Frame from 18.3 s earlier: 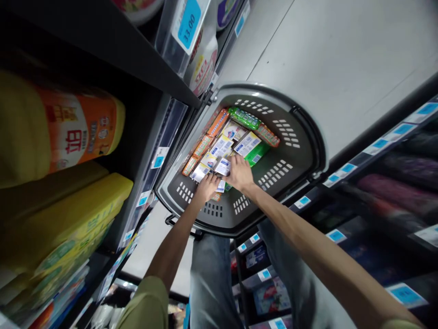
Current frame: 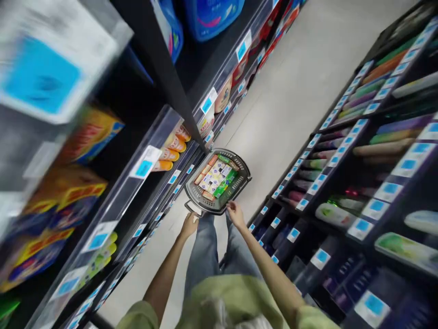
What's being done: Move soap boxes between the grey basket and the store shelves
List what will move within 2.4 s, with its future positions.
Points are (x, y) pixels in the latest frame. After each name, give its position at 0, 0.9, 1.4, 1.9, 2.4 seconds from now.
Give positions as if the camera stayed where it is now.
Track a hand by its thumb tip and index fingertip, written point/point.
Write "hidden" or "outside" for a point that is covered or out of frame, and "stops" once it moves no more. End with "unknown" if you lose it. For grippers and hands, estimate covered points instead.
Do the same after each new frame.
left hand: (197, 219)/(198, 214) (206, 183)/(203, 178) (207, 188)/(210, 181) (211, 196)/(215, 188) (211, 198)/(211, 192)
right hand: (227, 206)/(227, 202) (212, 168)/(208, 166) (211, 170)/(209, 170) (219, 178)/(216, 178) (218, 178)/(215, 177)

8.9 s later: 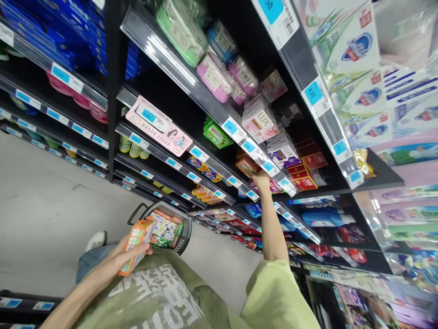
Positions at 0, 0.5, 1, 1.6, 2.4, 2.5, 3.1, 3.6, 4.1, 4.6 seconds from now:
orange soap pack: (136, 247) (133, 250) (132, 241) (179, 231) (181, 224) (189, 221) (236, 162) (233, 158) (223, 134) hidden
left hand: (150, 239)/(154, 229) (143, 238)/(145, 227) (146, 235)/(151, 228) (199, 237)/(197, 213) (196, 233)/(209, 218) (199, 234)/(214, 222) (157, 239)/(161, 235) (162, 243)/(166, 239) (156, 266)/(160, 267) (159, 219)/(159, 222)
right hand: (246, 167)/(251, 165) (247, 166)/(254, 156) unknown

